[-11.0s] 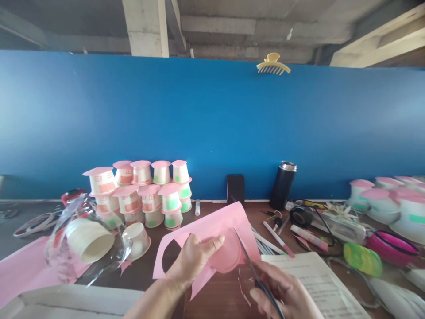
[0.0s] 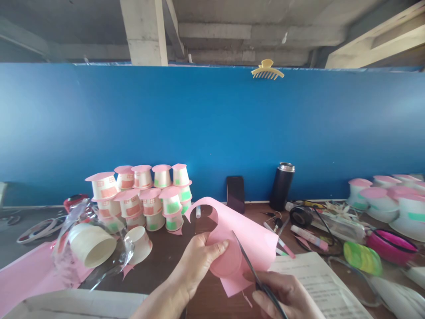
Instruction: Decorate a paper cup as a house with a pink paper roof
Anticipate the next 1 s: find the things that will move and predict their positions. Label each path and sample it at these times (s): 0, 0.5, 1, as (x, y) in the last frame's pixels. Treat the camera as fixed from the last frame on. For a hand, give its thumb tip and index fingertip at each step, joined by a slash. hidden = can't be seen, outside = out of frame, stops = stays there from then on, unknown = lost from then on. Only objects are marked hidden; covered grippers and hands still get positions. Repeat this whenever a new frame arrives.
left hand: (230, 239)/(231, 232) (229, 244)/(234, 237) (231, 245)/(234, 241)

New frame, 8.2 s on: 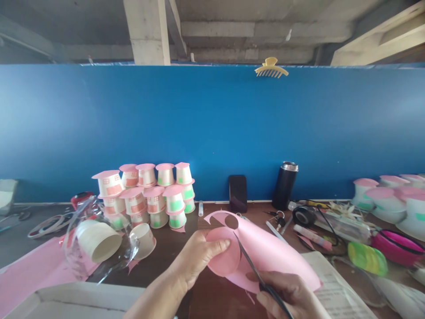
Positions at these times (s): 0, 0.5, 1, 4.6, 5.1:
pink paper sheet with cutouts: (267, 251) (269, 251) (271, 249) (288, 252) (288, 254)

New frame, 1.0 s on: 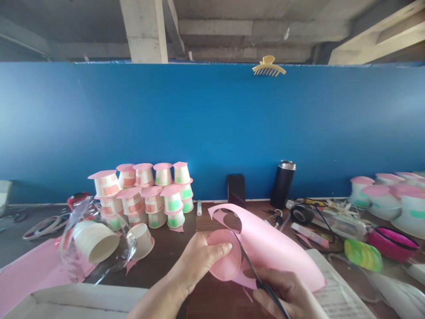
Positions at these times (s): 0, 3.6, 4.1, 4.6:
pink paper sheet with cutouts: (268, 247) (285, 250) stops

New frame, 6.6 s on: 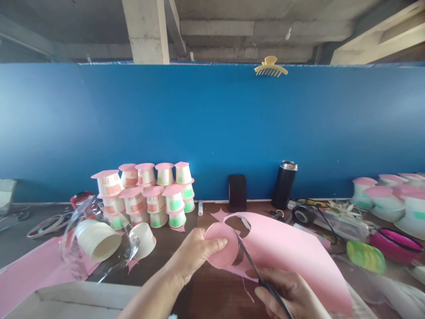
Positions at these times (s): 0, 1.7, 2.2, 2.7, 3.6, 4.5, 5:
pink paper sheet with cutouts: (288, 252) (287, 254) (269, 252) stops
pink paper circle: (221, 245) (223, 251) (221, 250) (222, 253) (224, 255) stops
left hand: (229, 241)/(230, 243) (232, 247)/(234, 248) (230, 246)/(227, 243) (233, 250)/(234, 250) (232, 253)/(234, 251) (235, 254)/(234, 255) (234, 256)/(234, 256)

